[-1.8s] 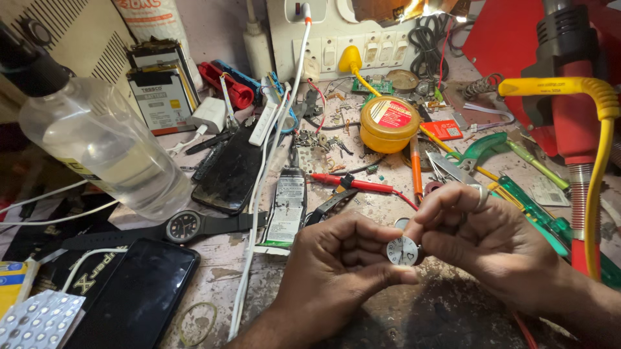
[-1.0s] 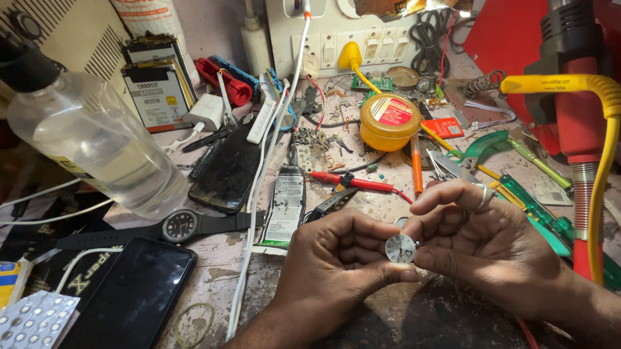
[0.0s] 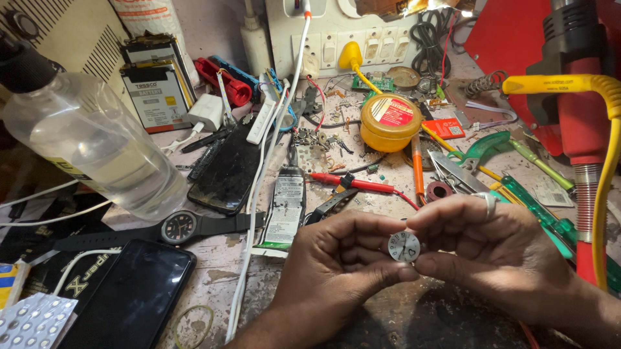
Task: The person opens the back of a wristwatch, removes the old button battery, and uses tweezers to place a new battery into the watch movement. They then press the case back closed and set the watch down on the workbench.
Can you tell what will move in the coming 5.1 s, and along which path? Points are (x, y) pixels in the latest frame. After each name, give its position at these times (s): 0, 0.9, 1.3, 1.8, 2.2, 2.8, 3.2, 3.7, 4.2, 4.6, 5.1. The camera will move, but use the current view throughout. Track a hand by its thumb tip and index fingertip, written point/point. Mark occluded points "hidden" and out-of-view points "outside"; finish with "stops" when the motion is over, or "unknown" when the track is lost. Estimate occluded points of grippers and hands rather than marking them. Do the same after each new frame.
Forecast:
left hand: (407, 270)/(401, 230) (409, 277)/(400, 241) (405, 271)/(404, 239) (401, 270)/(401, 240) (396, 265)/(404, 236) (392, 267)/(398, 240) (393, 267)/(398, 242) (392, 266)/(397, 243) (390, 263)/(398, 243) (388, 256)/(399, 240) (392, 248)/(403, 232)
right hand: (431, 266)/(417, 230) (433, 270)/(421, 236) (431, 269)/(423, 236) (431, 270)/(423, 234) (433, 270)/(420, 234) (425, 277)/(411, 242) (422, 277)/(409, 243) (420, 276)/(410, 244) (421, 276)/(407, 244) (424, 272)/(415, 238) (434, 261)/(418, 232)

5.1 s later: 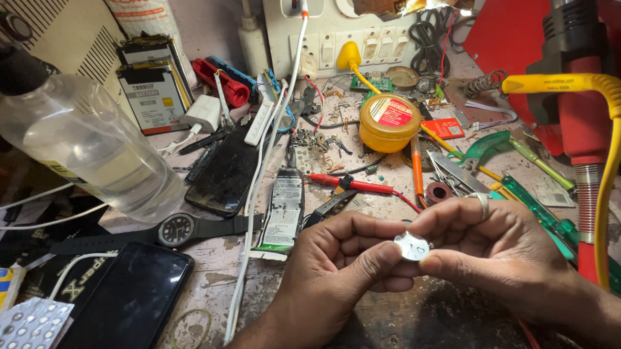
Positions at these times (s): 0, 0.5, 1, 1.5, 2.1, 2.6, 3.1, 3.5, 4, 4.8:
small watch movement with white dial: (411, 247) (409, 247) (412, 250) (413, 252) (406, 247) (404, 244) stops
left hand: (392, 249)/(402, 233) (390, 246)/(400, 234) (396, 254)/(400, 238) (401, 260)/(396, 241) (411, 272)/(400, 232) stops
right hand: (434, 262)/(418, 233) (428, 258)/(413, 243) (435, 263)/(414, 240) (435, 263)/(411, 240) (428, 262)/(419, 227) (439, 257)/(430, 231) (437, 254)/(450, 230) (436, 254)/(465, 234) (435, 254)/(463, 233) (434, 255)/(441, 237)

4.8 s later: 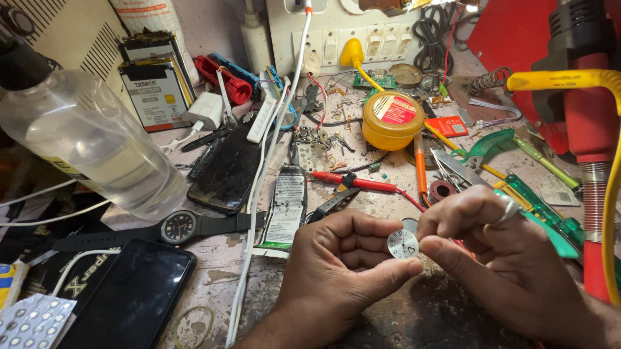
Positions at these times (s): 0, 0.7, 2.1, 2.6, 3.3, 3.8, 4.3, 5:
small watch movement with white dial: (403, 244) (402, 244) (404, 247) (403, 248) (404, 248) (402, 247) (409, 257) (408, 251)
left hand: (412, 269)/(398, 231) (412, 269)/(398, 233) (412, 271)/(397, 236) (415, 273)/(397, 237) (414, 273)/(397, 237) (413, 272)/(396, 237) (415, 282)/(408, 245) (419, 277)/(406, 237)
right hand: (436, 254)/(444, 235) (436, 258)/(464, 226) (439, 248)/(448, 214) (437, 246)/(443, 215) (437, 248)/(445, 214) (439, 248)/(451, 214) (443, 254)/(446, 236) (443, 261)/(439, 230)

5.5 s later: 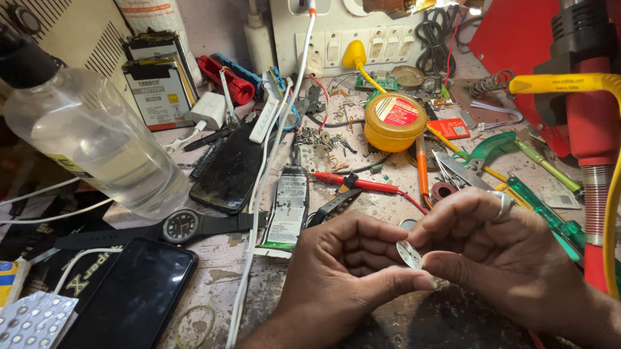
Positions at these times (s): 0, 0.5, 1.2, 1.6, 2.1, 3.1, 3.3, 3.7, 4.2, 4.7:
small watch movement with white dial: (409, 255) (408, 253) (410, 249) (412, 251) (413, 254) (414, 251) (412, 252) (421, 267) (419, 278) (418, 283)
left hand: (421, 279)/(404, 243) (422, 280)/(397, 240) (420, 275)/(403, 234) (422, 279)/(406, 235) (419, 282)/(407, 240) (417, 279)/(406, 239) (416, 278)/(403, 236) (418, 304)/(415, 243) (403, 276)/(410, 221) (402, 284)/(412, 215)
right hand: (436, 265)/(430, 233) (439, 264)/(434, 216) (441, 268)/(442, 207) (440, 271)/(439, 204) (439, 276)/(440, 201) (430, 282)/(432, 230) (420, 283)/(419, 232) (422, 289)/(424, 246) (418, 292)/(424, 262) (416, 306)/(421, 265)

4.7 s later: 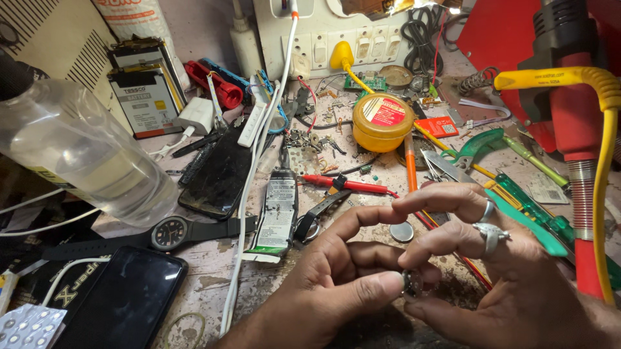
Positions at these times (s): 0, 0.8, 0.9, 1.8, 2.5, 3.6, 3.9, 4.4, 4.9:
small watch movement with white dial: (410, 283) (412, 266) (412, 267) (405, 265) (407, 266) (405, 267) (406, 268) (407, 260) (403, 262)
left hand: (394, 285)/(403, 215) (390, 267)/(389, 253) (390, 269)/(389, 255) (384, 258)/(385, 259) (385, 259)/(385, 258) (384, 259)/(381, 260) (385, 259)/(382, 261) (383, 254)/(390, 238) (387, 257)/(394, 250)
right hand: (410, 306)/(412, 265) (414, 296)/(417, 253) (413, 298)/(416, 257) (411, 299)/(413, 254) (413, 294)/(413, 254) (411, 296)/(409, 256) (409, 295)/(410, 255) (417, 289)/(410, 249) (425, 276)/(411, 248)

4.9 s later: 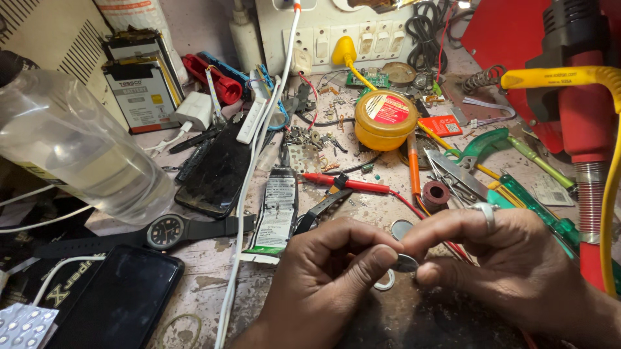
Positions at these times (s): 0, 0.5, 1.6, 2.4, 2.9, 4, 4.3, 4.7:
left hand: (387, 257)/(394, 251) (391, 262)/(395, 226) (393, 256)/(381, 230) (400, 274)/(398, 240) (400, 268)/(402, 234) (407, 279)/(400, 243) (407, 280)/(400, 244) (408, 285)/(400, 248)
right hand: (425, 277)/(411, 248) (431, 257)/(420, 251) (424, 257)/(410, 243) (424, 246)/(411, 221) (430, 248)/(411, 214) (420, 259)/(403, 208) (420, 263)/(403, 210) (418, 269)/(401, 217)

